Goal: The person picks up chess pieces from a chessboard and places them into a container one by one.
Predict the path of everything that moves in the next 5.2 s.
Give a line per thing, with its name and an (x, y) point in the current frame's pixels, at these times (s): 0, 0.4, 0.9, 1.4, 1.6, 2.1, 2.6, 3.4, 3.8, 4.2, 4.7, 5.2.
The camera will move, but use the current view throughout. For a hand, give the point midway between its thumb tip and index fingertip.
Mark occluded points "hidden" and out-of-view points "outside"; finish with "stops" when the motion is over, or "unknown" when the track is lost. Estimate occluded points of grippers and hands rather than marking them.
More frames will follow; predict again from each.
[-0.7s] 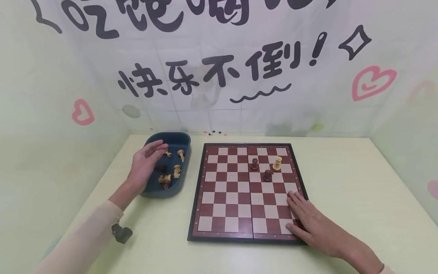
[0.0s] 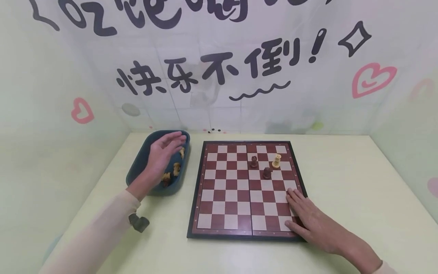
dark brown chess pawn: (254, 162) (254, 162) (254, 162) (254, 162) (254, 162) (254, 162) (254, 162) (255, 162) (254, 163) (251, 161) (244, 156) (234, 155)
left hand: (176, 137) (189, 133) (206, 136) (217, 139) (222, 141) (236, 146) (246, 155) (252, 161) (250, 158) (248, 157) (240, 152) (231, 150)

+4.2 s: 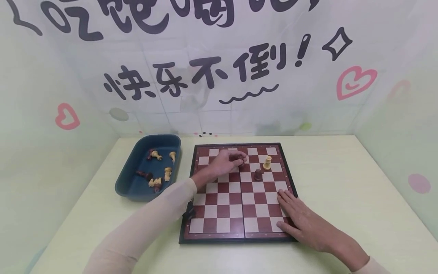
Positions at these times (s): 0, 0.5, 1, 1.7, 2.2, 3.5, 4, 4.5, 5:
dark brown chess pawn: (242, 164) (235, 158) (225, 158) (207, 153) (191, 148) (169, 150) (158, 165) stops
left hand: (239, 159) (232, 155) (222, 153) (203, 148) (186, 143) (165, 146) (160, 144) (169, 142) (184, 141)

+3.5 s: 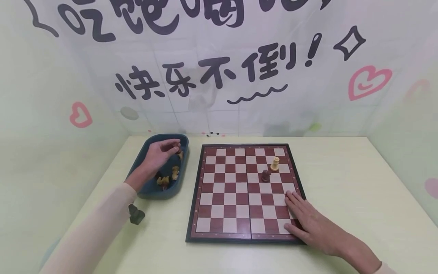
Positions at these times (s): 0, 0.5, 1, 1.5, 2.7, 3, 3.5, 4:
dark brown chess pawn: (178, 149) (168, 164) stops
left hand: (173, 145) (168, 143) (177, 141) (191, 140) (241, 156) (251, 161) (260, 170) (262, 174)

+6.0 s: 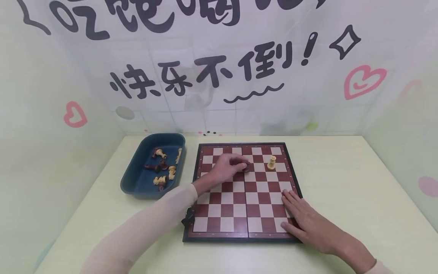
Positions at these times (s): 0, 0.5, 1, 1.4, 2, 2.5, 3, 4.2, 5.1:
stout dark brown chess piece: (246, 167) (240, 162) (233, 159) (226, 155) (209, 151) (197, 151) (183, 149) (166, 152) hidden
left hand: (241, 162) (236, 159) (229, 155) (221, 151) (203, 147) (191, 146) (176, 145) (159, 147) (173, 146)

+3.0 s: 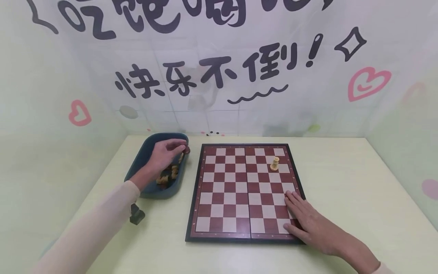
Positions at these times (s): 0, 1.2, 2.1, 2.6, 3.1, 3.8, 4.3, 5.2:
stout dark brown chess piece: (186, 149) (169, 152) hidden hidden hidden (172, 159) stops
left hand: (180, 145) (163, 146) (176, 145) (189, 143) (207, 144) (228, 148) (244, 153) (263, 154)

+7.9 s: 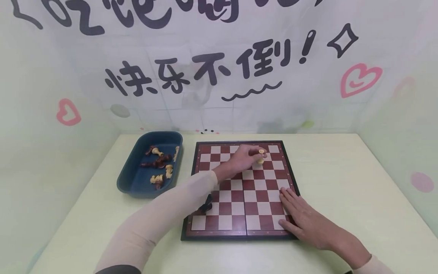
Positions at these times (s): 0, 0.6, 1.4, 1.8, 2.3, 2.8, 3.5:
cream chess rook: (261, 156) (242, 150) (226, 150) (215, 150) (197, 142) (180, 141) (161, 149)
left hand: (259, 154) (239, 147) (223, 147) (210, 147) (194, 139) (177, 137) (154, 135)

